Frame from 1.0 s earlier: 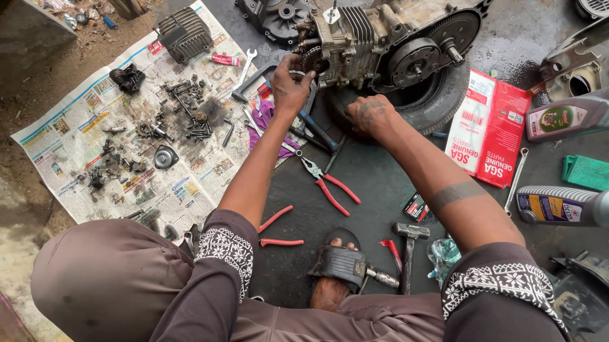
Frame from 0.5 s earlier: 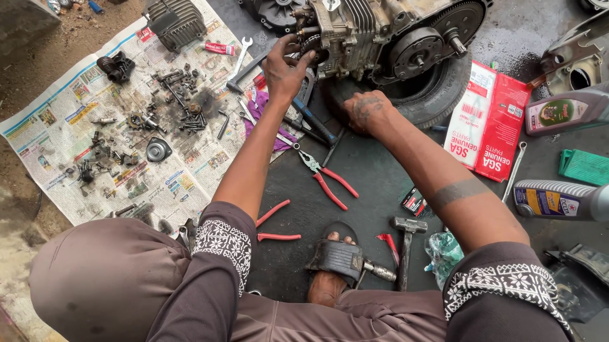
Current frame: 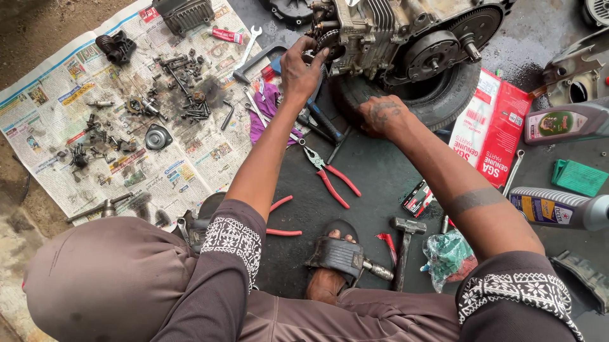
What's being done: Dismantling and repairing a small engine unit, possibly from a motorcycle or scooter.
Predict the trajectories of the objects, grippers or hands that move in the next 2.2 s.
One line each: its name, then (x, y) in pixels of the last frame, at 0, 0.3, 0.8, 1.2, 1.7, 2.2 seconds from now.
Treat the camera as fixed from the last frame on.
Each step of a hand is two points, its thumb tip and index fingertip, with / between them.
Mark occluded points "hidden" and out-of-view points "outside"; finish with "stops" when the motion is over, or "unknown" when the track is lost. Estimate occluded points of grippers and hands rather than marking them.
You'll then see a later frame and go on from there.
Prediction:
left hand: (328, 50)/(316, 47) (325, 53)/(316, 47) (321, 59)/(313, 52) (320, 61)/(315, 53) stops
right hand: (365, 127)/(367, 117) (350, 41)/(348, 45) (327, 36)/(328, 31) (329, 23)/(333, 30) (334, 24)/(334, 28) (335, 29)/(336, 26)

